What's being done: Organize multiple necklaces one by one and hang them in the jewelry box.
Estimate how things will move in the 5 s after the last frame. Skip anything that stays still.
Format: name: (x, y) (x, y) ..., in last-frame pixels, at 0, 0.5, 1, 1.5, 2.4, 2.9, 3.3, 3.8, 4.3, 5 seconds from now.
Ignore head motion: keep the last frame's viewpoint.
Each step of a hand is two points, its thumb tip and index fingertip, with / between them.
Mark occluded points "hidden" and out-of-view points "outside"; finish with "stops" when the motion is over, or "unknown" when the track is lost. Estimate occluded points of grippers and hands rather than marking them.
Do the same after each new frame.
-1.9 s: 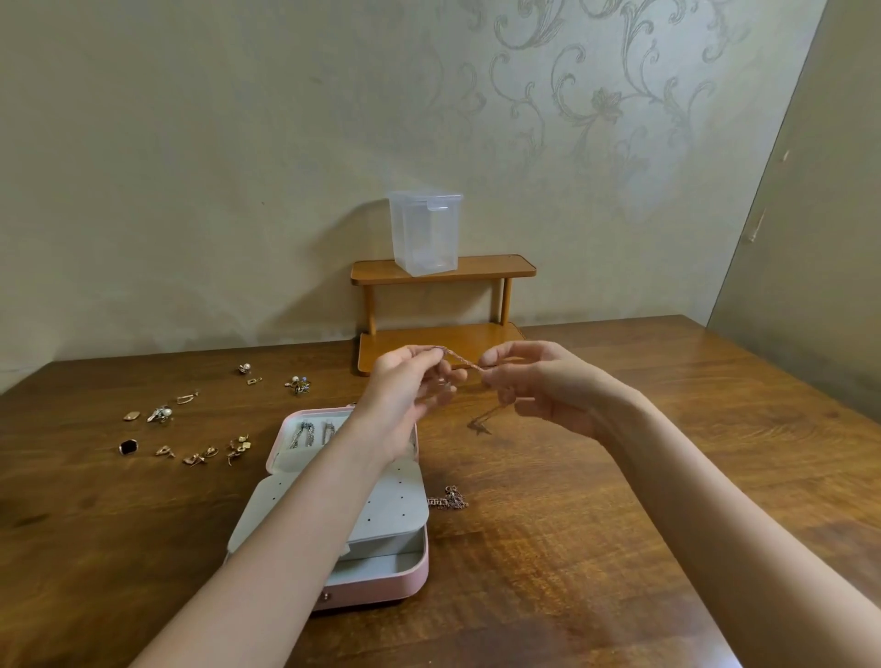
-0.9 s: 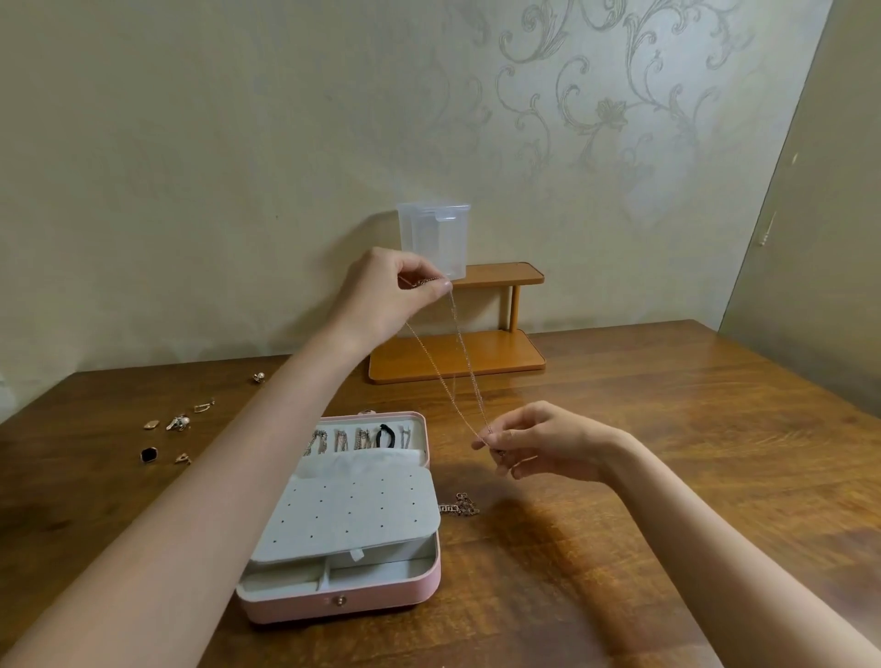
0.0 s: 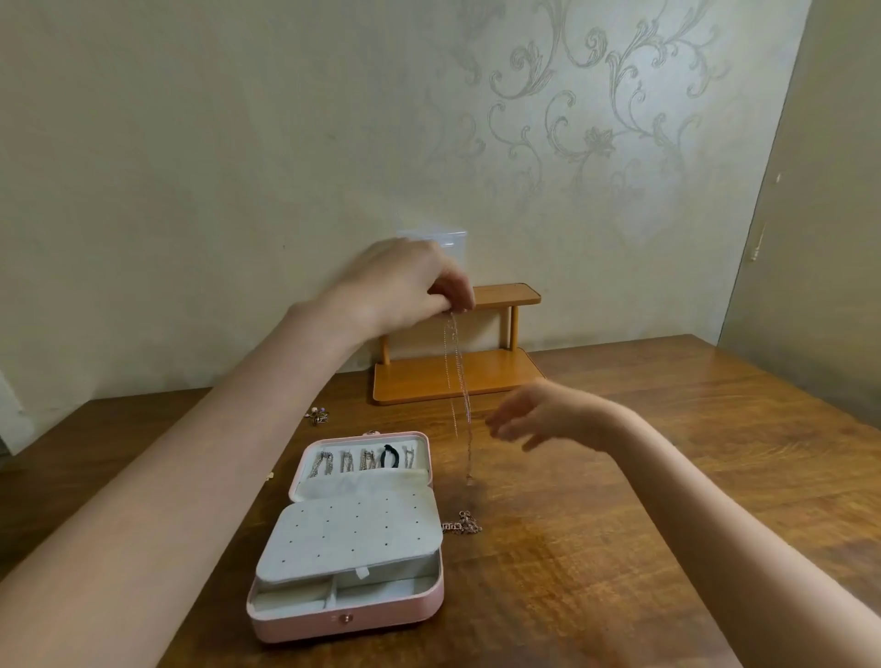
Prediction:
silver pendant necklace: (463, 393) (484, 395) (472, 383) (482, 382) (400, 384) (406, 396) (415, 379) (399, 397) (405, 418) (402, 430)
pink jewelry box: (352, 534) (352, 534) (352, 534) (352, 534) (352, 534) (352, 534) (356, 526) (339, 522) stops
left hand: (449, 300)/(478, 300) (454, 276)/(474, 276) (473, 345)/(511, 379) (444, 401)/(459, 417) (390, 381)/(391, 402) (382, 401)/(389, 412) (378, 408)/(379, 415) (369, 381)/(369, 389) (369, 391)/(388, 368) (410, 400)/(395, 392)
right hand: (500, 433)/(483, 424) (456, 301)/(437, 307) (467, 251)/(450, 259) (535, 334)/(519, 320) (411, 371)/(407, 388) (387, 352)/(388, 362) (413, 344)/(415, 353) (399, 352)/(404, 360) (394, 390)/(397, 393) (395, 394)/(416, 401)

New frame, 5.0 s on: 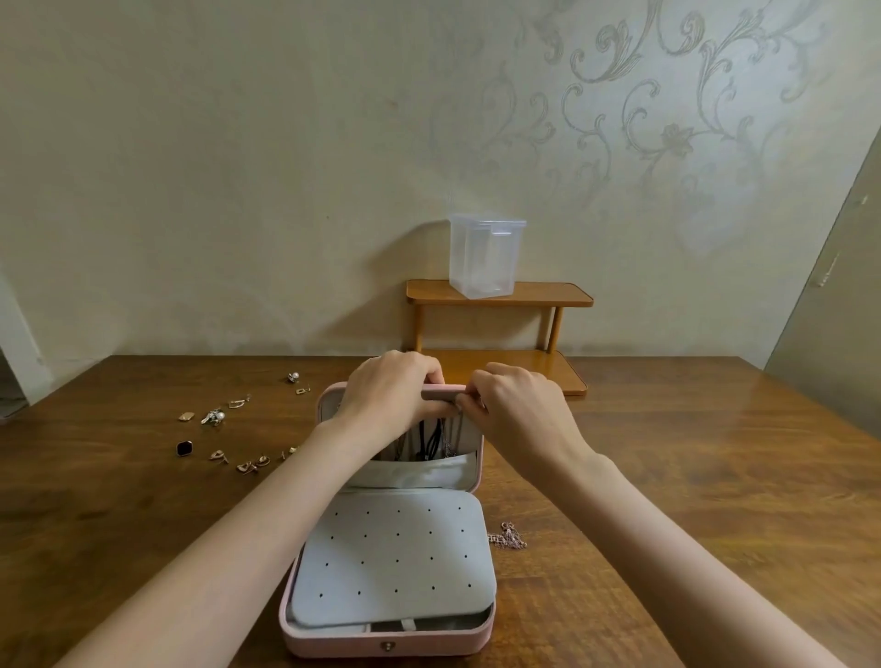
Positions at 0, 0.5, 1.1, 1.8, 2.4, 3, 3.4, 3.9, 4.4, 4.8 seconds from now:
silver pendant necklace: (456, 430) (459, 430) (457, 421) (455, 428) (461, 422) (455, 429) (452, 421) (452, 412) (445, 444) (445, 444)
thin chain necklace: (507, 537) (507, 537) (507, 537) (507, 537) (507, 537) (507, 537) (507, 537) (507, 537) (514, 531) (521, 526)
left hand: (464, 398)/(447, 387) (461, 404)/(442, 391) (463, 424)/(429, 389) (440, 402)/(428, 394) (453, 389)/(446, 372) (453, 393)/(444, 376) (450, 390)/(441, 374) (448, 386)/(440, 371) (431, 398)/(431, 407) (453, 388)/(459, 383)
right hand: (452, 390)/(472, 399) (485, 384)/(485, 401) (484, 524)/(475, 488) (467, 377)/(479, 396) (477, 413)/(488, 421) (463, 429)/(459, 420) (445, 461)/(449, 447) (452, 439)/(438, 446) (488, 542)/(479, 529) (508, 458)/(515, 464)

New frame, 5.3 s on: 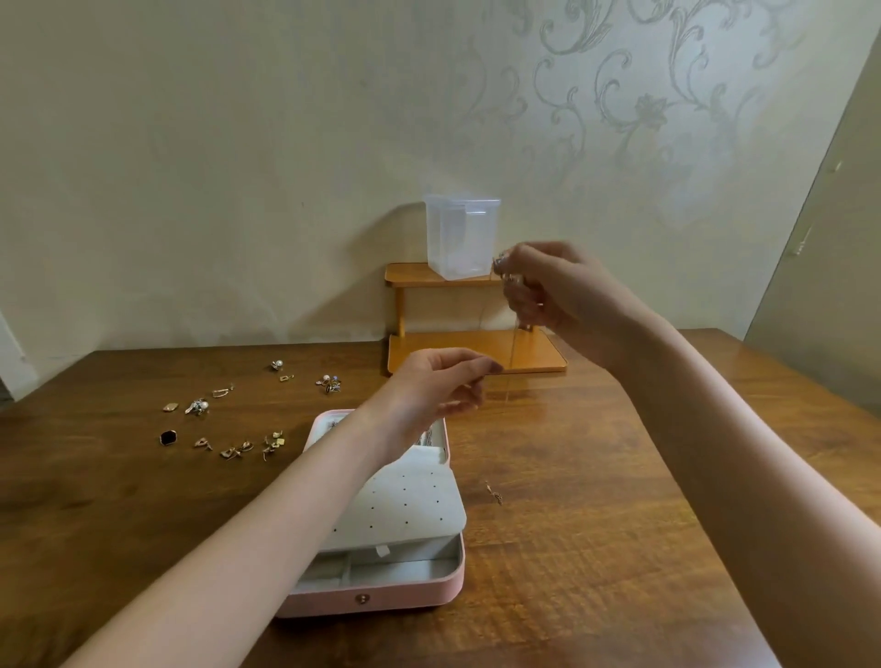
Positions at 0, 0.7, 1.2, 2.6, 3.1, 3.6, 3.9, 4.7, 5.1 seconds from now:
thin chain necklace: (507, 372) (426, 308) (402, 338) (375, 336) (333, 327) (322, 347) (324, 385) (337, 390) (326, 425)
pink jewelry box: (383, 512) (383, 512) (383, 512) (374, 498) (368, 500) (368, 499) (360, 504) (365, 505) (363, 512)
left hand: (490, 359)/(504, 372) (325, 304)/(328, 312) (379, 194)/(389, 213) (311, 404)/(330, 421) (312, 416)/(325, 432) (311, 406)/(327, 418) (348, 384)/(321, 340) (334, 377)/(342, 368) (350, 392)/(333, 378)
right hand: (496, 267)/(500, 279) (535, 267)/(537, 277) (437, 437)/(424, 437) (366, 190)/(369, 208) (322, 179)/(325, 200) (305, 235)/(312, 255) (320, 272)/(326, 302) (345, 288)/(348, 315) (310, 332)/(316, 363)

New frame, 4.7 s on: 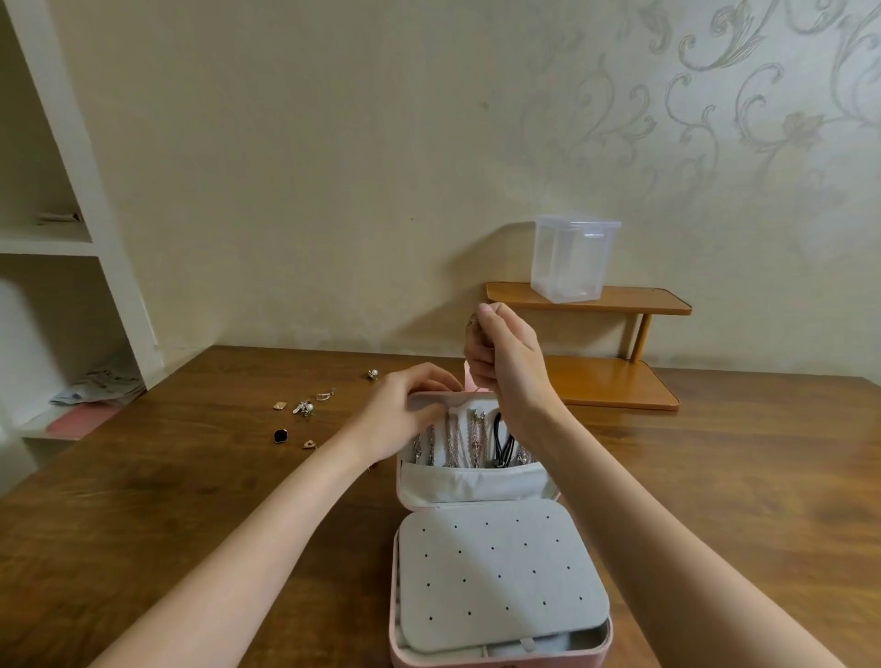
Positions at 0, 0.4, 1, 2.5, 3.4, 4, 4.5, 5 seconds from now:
thin chain necklace: (465, 413) (455, 449) (455, 422) (455, 440) (454, 447) (455, 442) (455, 442) hidden
left hand: (454, 398)/(463, 389) (467, 414)/(451, 398) (444, 406)/(452, 386) (430, 391)/(442, 385) (459, 413)/(455, 389) (442, 382)/(455, 389) (435, 383)/(458, 393) (425, 362)/(457, 384)
right hand: (479, 309)/(483, 338) (443, 351)/(450, 384) (472, 335)/(466, 337) (518, 620)/(494, 533) (481, 462)/(448, 417) (523, 660)/(505, 574) (547, 649)/(515, 561) (497, 412)/(504, 383)

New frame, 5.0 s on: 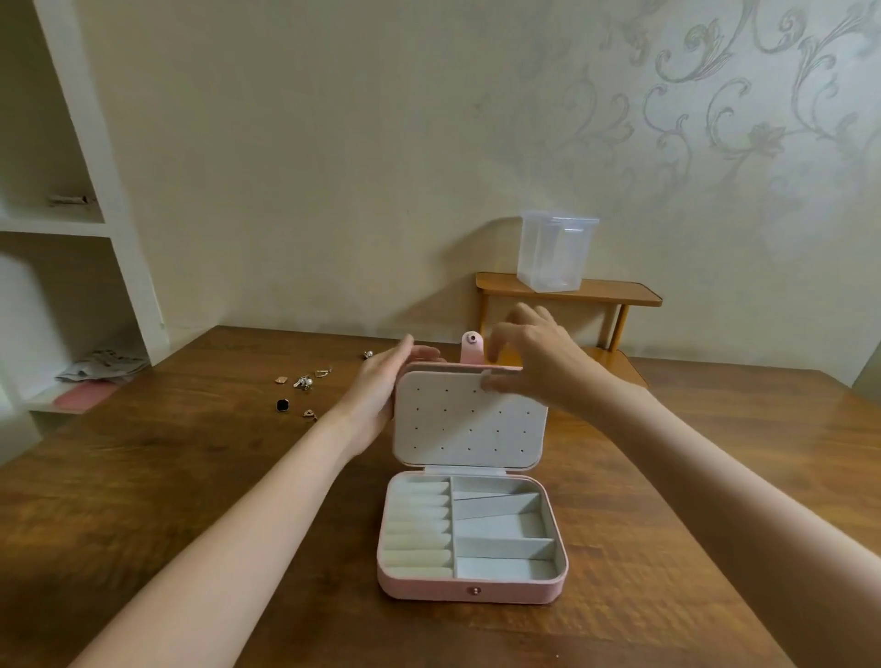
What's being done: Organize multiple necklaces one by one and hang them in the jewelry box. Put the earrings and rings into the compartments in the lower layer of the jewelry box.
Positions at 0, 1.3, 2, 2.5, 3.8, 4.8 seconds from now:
pink jewelry box: (469, 485) (506, 475) (510, 485) (510, 485) (507, 446) (507, 439)
left hand: (415, 335)/(443, 356) (448, 383)/(452, 374) (377, 384)/(398, 382) (367, 424)/(370, 411) (497, 513)/(488, 450) (498, 505)/(484, 431)
right hand: (476, 379)/(484, 356) (513, 376)/(510, 379) (444, 364)/(437, 365) (378, 420)/(371, 419) (493, 435)/(485, 435) (491, 440)/(492, 444)

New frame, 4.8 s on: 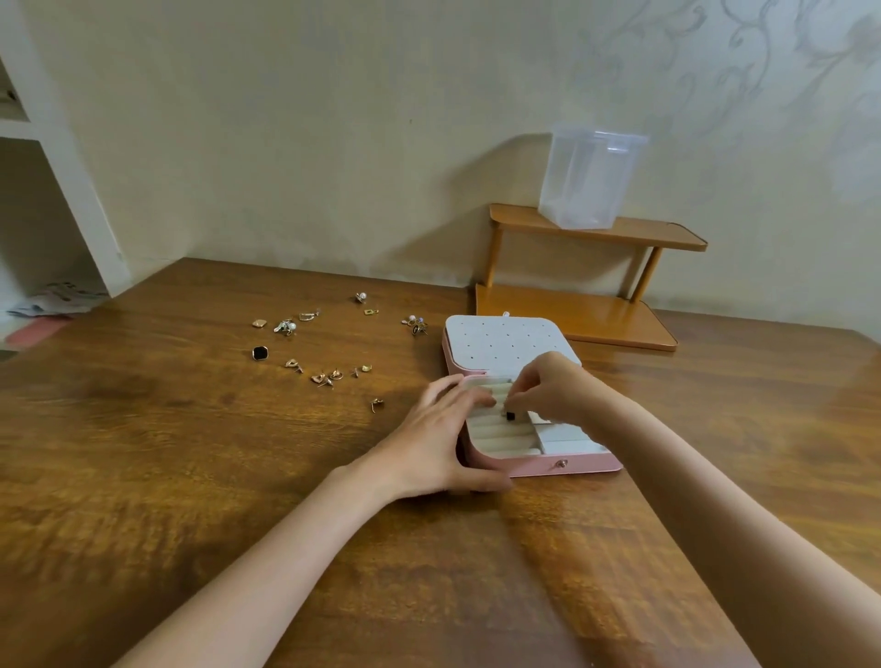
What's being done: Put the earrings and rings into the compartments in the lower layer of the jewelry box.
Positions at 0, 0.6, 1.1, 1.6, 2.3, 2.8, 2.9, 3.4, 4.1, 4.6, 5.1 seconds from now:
black stone ring: (259, 353) (259, 353) hidden hidden hidden hidden hidden (424, 443) (431, 441) (431, 441) hidden
small black and gold earring: (376, 405) (376, 405) (376, 405) (376, 405) (376, 405) (393, 407) (403, 384) (484, 379) (473, 390) (466, 399) (471, 402)
bunch of small gold earrings: (328, 377) (337, 375) (357, 405) stops
left hand: (518, 480)/(500, 392) (324, 365)/(334, 349) (306, 308)/(290, 291) (358, 312)/(360, 292) (334, 375)/(364, 367) (351, 404)/(360, 391) (361, 395)/(370, 382) (435, 426)/(447, 415) (466, 389)/(473, 384) (458, 386)/(467, 375) (466, 387)/(476, 388)
right hand: (507, 401)/(507, 406) (386, 370)/(349, 354) (378, 313)/(402, 303) (363, 320)/(354, 301) (409, 373)/(396, 379) (397, 405)/(397, 405) (404, 389)/(408, 387) (482, 391)/(479, 379) (473, 395)/(474, 389) (467, 397)/(461, 390) (512, 373)/(504, 373)

